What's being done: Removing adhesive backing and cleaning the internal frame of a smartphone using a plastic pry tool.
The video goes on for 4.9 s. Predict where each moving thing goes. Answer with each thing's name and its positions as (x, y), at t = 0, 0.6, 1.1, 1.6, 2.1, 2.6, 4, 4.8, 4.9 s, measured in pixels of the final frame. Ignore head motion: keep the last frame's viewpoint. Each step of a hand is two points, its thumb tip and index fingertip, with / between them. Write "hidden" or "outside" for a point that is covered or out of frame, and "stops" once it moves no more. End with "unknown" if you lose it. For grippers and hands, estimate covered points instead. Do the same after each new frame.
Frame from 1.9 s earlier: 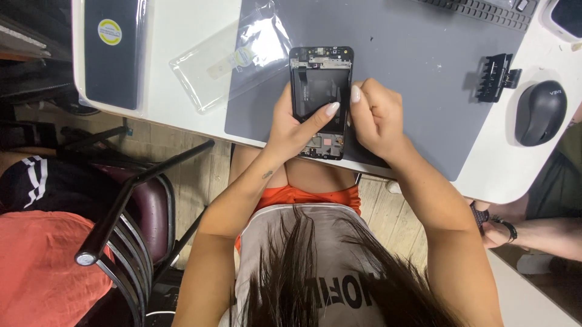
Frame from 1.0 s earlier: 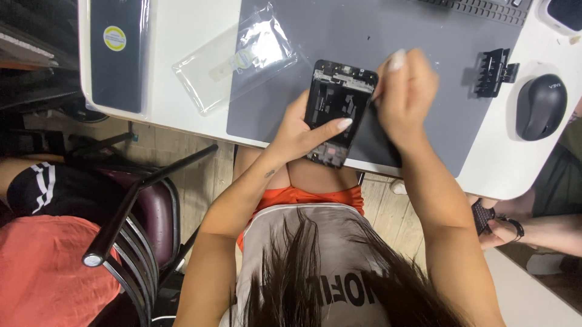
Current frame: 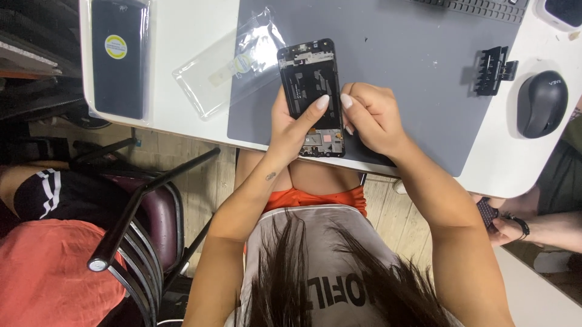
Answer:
black smartphone internal frame: (313, 98) (309, 100) (315, 127) (292, 151) (297, 166) (297, 178) (303, 184) stops
small gray plastic pry pick: hidden hidden (353, 110) (327, 189) (330, 197) hidden (332, 202) hidden hidden
left hand: (319, 99)/(312, 78) (315, 100)/(310, 83) (322, 127)/(321, 103) (307, 162)/(298, 132) (316, 180)/(304, 145) (308, 188)/(300, 154) (319, 197)/(317, 164) stops
right hand: (343, 94)/(354, 128) (338, 112)/(347, 135) (359, 101)/(362, 126) (332, 181)/(329, 198) (339, 190)/(332, 207) (380, 202)/(348, 192) (343, 195)/(337, 213) (346, 207)/(338, 224) (344, 207)/(336, 223)

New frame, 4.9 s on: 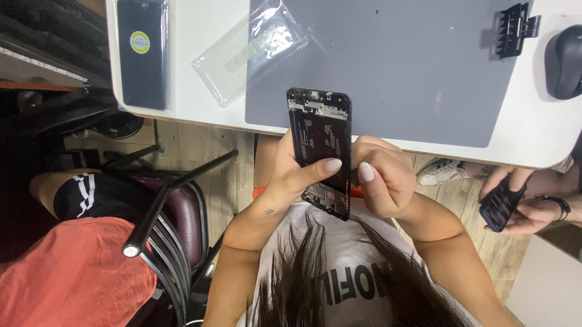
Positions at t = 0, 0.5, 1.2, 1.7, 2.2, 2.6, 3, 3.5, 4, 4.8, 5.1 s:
black smartphone internal frame: (322, 151) (335, 161) (337, 170) (334, 172) (332, 165) (339, 163) (349, 167) (367, 178) (363, 165) (354, 133) (336, 143)
small gray plastic pry pick: hidden hidden (393, 133) (377, 153) (367, 161) (374, 136) (385, 132) (414, 154) (424, 136) (426, 89) (376, 134)
left hand: (336, 160)/(330, 130) (350, 175)/(344, 139) (347, 188)/(345, 155) (347, 188)/(345, 151) (351, 169)/(332, 133) (357, 166)/(335, 143) (366, 178)/(349, 154) (360, 187)/(362, 142) (348, 177)/(364, 155) (362, 142)/(352, 106) (351, 151)/(340, 102)
right hand: (365, 163)/(358, 185) (383, 136)/(374, 160) (409, 125)/(393, 153) (385, 142)/(375, 168) (377, 156)/(368, 171) (387, 133)/(370, 150) (400, 130)/(383, 144) (435, 159)/(405, 158) (444, 138)/(414, 147) (427, 81)/(402, 95) (384, 119)/(368, 144)

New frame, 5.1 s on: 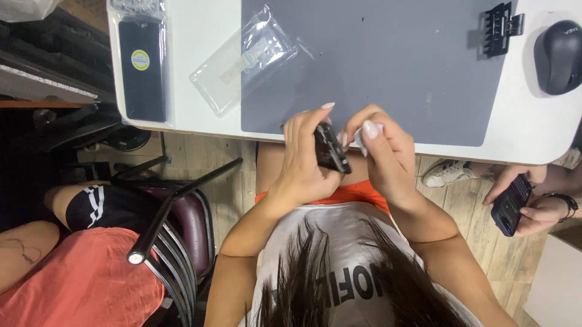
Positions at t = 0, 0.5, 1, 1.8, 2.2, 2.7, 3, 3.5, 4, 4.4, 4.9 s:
black smartphone internal frame: (327, 147) (328, 152) (320, 156) (309, 166) (304, 165) (305, 167) (300, 162) (306, 166) (310, 168) (298, 148) (323, 112)
small gray plastic pry pick: (362, 137) (358, 157) hidden hidden hidden hidden hidden hidden (375, 151) (382, 140) (390, 126)
left hand: (343, 155)/(328, 108) (347, 162)/(342, 114) (324, 170)/(347, 125) (319, 185)/(342, 130) (318, 184)/(335, 126) (322, 177)/(339, 128) (317, 175)/(326, 118) (322, 176)/(336, 124) (331, 178)/(336, 123) (320, 152)/(342, 115) (282, 171)/(285, 164)
right hand: (368, 122)/(355, 148) (344, 154)/(345, 181) (357, 158)/(355, 181) (359, 147)/(361, 174) (354, 149)/(359, 175) (355, 138)/(361, 166) (348, 144)/(356, 171) (367, 127)/(365, 157) (386, 142)/(366, 152) (334, 162)/(327, 163) (381, 125)/(364, 129)

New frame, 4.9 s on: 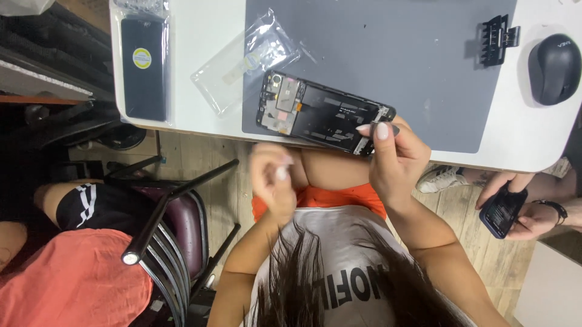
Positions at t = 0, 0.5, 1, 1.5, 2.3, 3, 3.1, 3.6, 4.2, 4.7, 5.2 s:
black smartphone internal frame: (325, 114) (285, 112) (286, 115) (282, 117) (291, 127) (309, 138) (293, 130) (313, 147) (304, 142) (303, 139) (281, 130)
small gray plastic pry pick: (391, 130) (334, 175) (333, 177) (335, 172) hidden hidden hidden hidden hidden hidden hidden
left hand: (283, 172)/(286, 165) (265, 107)/(278, 89) (274, 110)/(291, 117) (269, 107)/(282, 105) (291, 119)/(285, 109) (314, 134)/(306, 118) (295, 128)/(290, 116) (326, 145)/(316, 124) (316, 138)/(301, 123) (314, 138)/(302, 124) (287, 124)/(279, 115)
right hand: (382, 129)/(365, 132) (337, 173)/(326, 176) (344, 172)/(336, 186) (343, 171)/(338, 183) (339, 144)/(341, 169) (347, 131)/(348, 157) (336, 152)/(340, 174) (350, 123)/(346, 143) (337, 109)/(336, 129) (342, 115)/(337, 135) (326, 149)/(330, 171)

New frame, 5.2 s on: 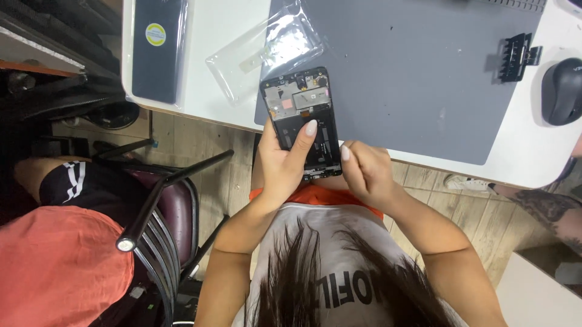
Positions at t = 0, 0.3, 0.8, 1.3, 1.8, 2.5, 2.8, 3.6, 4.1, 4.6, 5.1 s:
black smartphone internal frame: (304, 124) (335, 148) (308, 131) (326, 152) (302, 125) (317, 123) (311, 120) (318, 125) (323, 126) stops
small gray plastic pry pick: hidden hidden hidden hidden hidden (354, 153) (343, 148) (320, 158) stops
left hand: (312, 120)/(302, 109) (349, 151)/(335, 130) (305, 118)/(312, 112) (327, 142)/(333, 132) (300, 110)/(307, 105) (296, 121)/(302, 94) (298, 122)/(316, 94) (292, 129)/(356, 123) (295, 124)/(355, 122) (298, 125)/(358, 125) (301, 127)/(358, 124)
right hand: (345, 149)/(346, 171) (384, 75)/(366, 100) (381, 200)/(374, 197) (395, 121)/(388, 124) (357, 252)/(357, 242) (366, 144)/(356, 160) (350, 146)/(345, 154) (327, 155)/(322, 160) (330, 151)/(329, 161) stops

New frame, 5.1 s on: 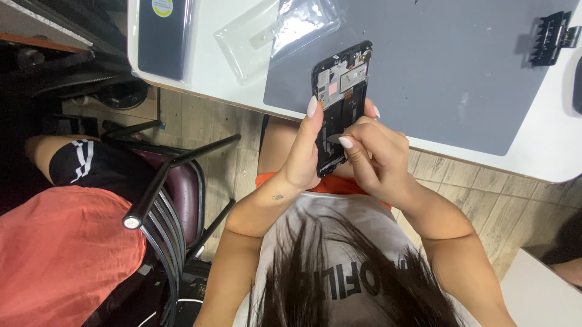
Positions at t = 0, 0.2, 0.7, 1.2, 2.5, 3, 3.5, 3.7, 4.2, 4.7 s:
black smartphone internal frame: (340, 108) (341, 108) (341, 108) (339, 108) (339, 109) (337, 108) (320, 99) (322, 102) (316, 104) (319, 108)
small gray plastic pry pick: (335, 139) (333, 140) (334, 142) (334, 140) (336, 138) (331, 141) (335, 146) (335, 148) (334, 152) (336, 155)
left hand: (313, 106)/(374, 105) (314, 103)/(375, 106) (313, 103)/(375, 106) (313, 105)/(374, 108) (316, 105)/(373, 100) (312, 100)/(372, 107) (285, 119)/(353, 86) (287, 126)/(352, 86) (280, 131)/(342, 76) (281, 135)/(342, 74)
right hand: (344, 133)/(341, 146) (344, 133)/(341, 146) (341, 135)/(339, 147) (342, 132)/(340, 144) (341, 132)/(339, 144) (337, 135)/(337, 147) (342, 144)/(341, 168) (339, 145)/(339, 171) (332, 159)/(336, 174) (338, 154)/(334, 177)

